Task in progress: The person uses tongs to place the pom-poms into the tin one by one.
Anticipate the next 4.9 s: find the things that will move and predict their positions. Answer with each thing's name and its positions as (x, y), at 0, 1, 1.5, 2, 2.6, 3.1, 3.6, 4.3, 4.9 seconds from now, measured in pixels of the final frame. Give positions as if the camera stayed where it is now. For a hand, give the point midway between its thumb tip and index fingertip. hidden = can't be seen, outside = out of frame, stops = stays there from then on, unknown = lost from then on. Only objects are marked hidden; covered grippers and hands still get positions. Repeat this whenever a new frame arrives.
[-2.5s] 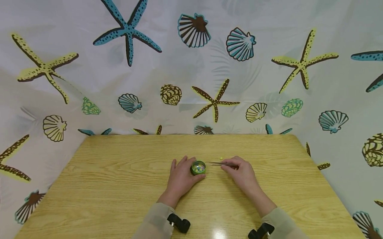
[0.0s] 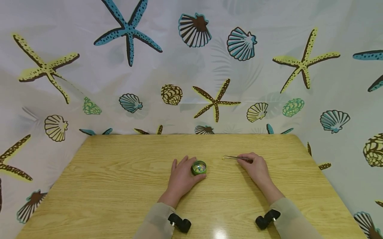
metal tweezers: (238, 158) (239, 158) (238, 158) (234, 157) (226, 160) (221, 163) (219, 165) (219, 164) (226, 161)
small yellow pom-pom: (223, 158) (223, 158) (222, 156) (218, 155) (210, 159) (204, 164) (203, 166) hidden hidden
right hand: (223, 154) (224, 155) (223, 154) (220, 153) (213, 156) (209, 159) (207, 160) (208, 160) (211, 157)

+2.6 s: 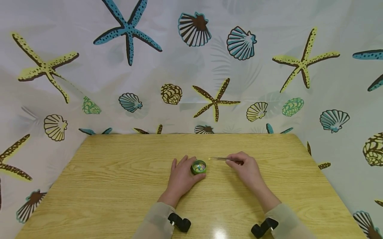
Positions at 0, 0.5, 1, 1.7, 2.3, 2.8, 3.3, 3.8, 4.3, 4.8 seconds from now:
metal tweezers: (226, 159) (221, 162) (219, 164) (219, 163) (226, 160) (232, 157) (240, 155) (243, 154) stops
small yellow pom-pom: (209, 159) (204, 163) (202, 165) hidden hidden hidden hidden hidden hidden hidden
right hand: (213, 156) (209, 159) (207, 160) (207, 160) (211, 157) (218, 154) (224, 152) (228, 151) stops

